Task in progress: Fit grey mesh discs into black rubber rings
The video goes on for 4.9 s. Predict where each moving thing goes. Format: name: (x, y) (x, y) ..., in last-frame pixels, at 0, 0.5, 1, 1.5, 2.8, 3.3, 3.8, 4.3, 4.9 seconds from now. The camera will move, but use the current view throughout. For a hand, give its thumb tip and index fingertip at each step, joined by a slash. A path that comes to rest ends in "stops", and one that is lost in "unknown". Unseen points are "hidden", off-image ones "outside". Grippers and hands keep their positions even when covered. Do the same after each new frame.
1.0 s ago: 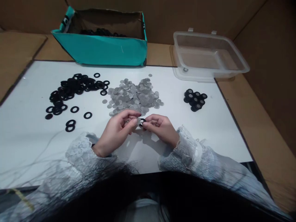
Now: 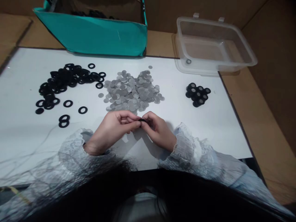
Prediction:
left hand: (143, 124)/(140, 122) (141, 122)/(139, 120) (141, 122)/(140, 122) (143, 126)/(139, 127) (141, 126)/(140, 130) (140, 123)/(138, 124) (138, 124)/(137, 127) (141, 125)/(139, 126) (139, 123)/(138, 124)

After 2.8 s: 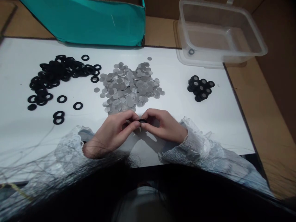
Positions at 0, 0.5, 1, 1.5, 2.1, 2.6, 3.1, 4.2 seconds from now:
left hand: (140, 122)/(138, 126) (138, 119)/(137, 120) (137, 120)/(136, 123) (139, 121)/(137, 122) (137, 119)/(136, 120) (139, 119)/(138, 119) (136, 120)/(136, 121) (140, 122)/(138, 125)
right hand: (140, 125)/(144, 126) (137, 119)/(144, 120) (138, 122)/(144, 124) (138, 122)/(143, 122) (138, 120)/(146, 122) (141, 122)/(145, 124) (140, 122)/(144, 124) (141, 122)/(135, 121)

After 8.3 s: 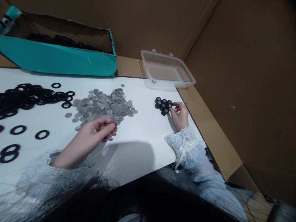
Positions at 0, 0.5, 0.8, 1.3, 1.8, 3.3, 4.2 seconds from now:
black rubber ring: (18, 129) (14, 133) (12, 135) (100, 128) (119, 135) (118, 137) (121, 139)
grey mesh disc: hidden hidden hidden hidden hidden (115, 136) (120, 140)
left hand: (118, 124)/(115, 127) (63, 110)/(65, 113) (22, 134)/(11, 135) (99, 132)/(102, 124) (80, 136)/(76, 133) (114, 136)/(114, 134) (121, 142)/(118, 140)
right hand: (171, 109)/(172, 106) (173, 113)/(174, 112) (138, 133)/(135, 135) (116, 137)/(116, 132) (118, 136)/(122, 137) (113, 145)/(119, 140) (115, 146)/(120, 145)

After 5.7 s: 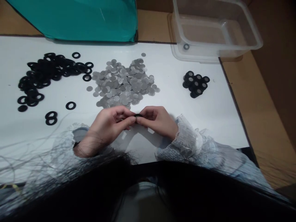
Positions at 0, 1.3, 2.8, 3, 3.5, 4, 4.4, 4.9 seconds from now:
left hand: (139, 120)/(134, 119) (137, 118)/(134, 119) (136, 116)/(137, 113) (138, 117)/(138, 112) (137, 115)/(136, 114) (137, 115)/(136, 113) (138, 118)/(136, 117) (135, 116)/(133, 115)
right hand: (131, 123)/(138, 121) (134, 120)/(141, 121) (139, 115)/(142, 117) (138, 118)/(140, 117) (136, 118)/(141, 119) (137, 118)/(139, 117) (138, 118)/(140, 119) (134, 120)/(140, 119)

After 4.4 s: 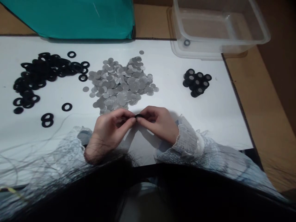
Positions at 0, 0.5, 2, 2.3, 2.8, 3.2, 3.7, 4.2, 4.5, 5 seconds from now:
left hand: (136, 120)/(134, 119) (132, 118)/(131, 117) (132, 119)/(131, 120) (133, 117)/(133, 118) (132, 120)/(130, 123) (134, 118)/(133, 119) (131, 121)/(133, 120) (130, 119)/(132, 119) (131, 119)/(130, 116) (131, 119)/(131, 119)

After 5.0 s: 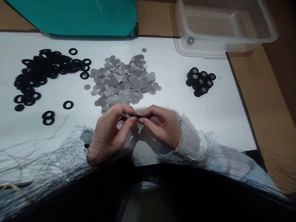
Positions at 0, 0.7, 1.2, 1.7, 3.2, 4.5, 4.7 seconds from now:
black rubber ring: (135, 116) (136, 115) (135, 115) (133, 117) (134, 118) (142, 113) (141, 113)
left hand: (133, 117)/(134, 118) (134, 118)/(134, 116) (134, 118)/(135, 118) (136, 119)/(135, 121) (136, 121)/(135, 123) (145, 117)/(141, 120) (144, 115)/(141, 118)
right hand: (137, 119)/(140, 123) (137, 118)/(140, 121) (139, 119)/(135, 117) (138, 120)/(135, 118) (141, 119)/(131, 120) (135, 123)/(136, 113) (138, 119)/(134, 110)

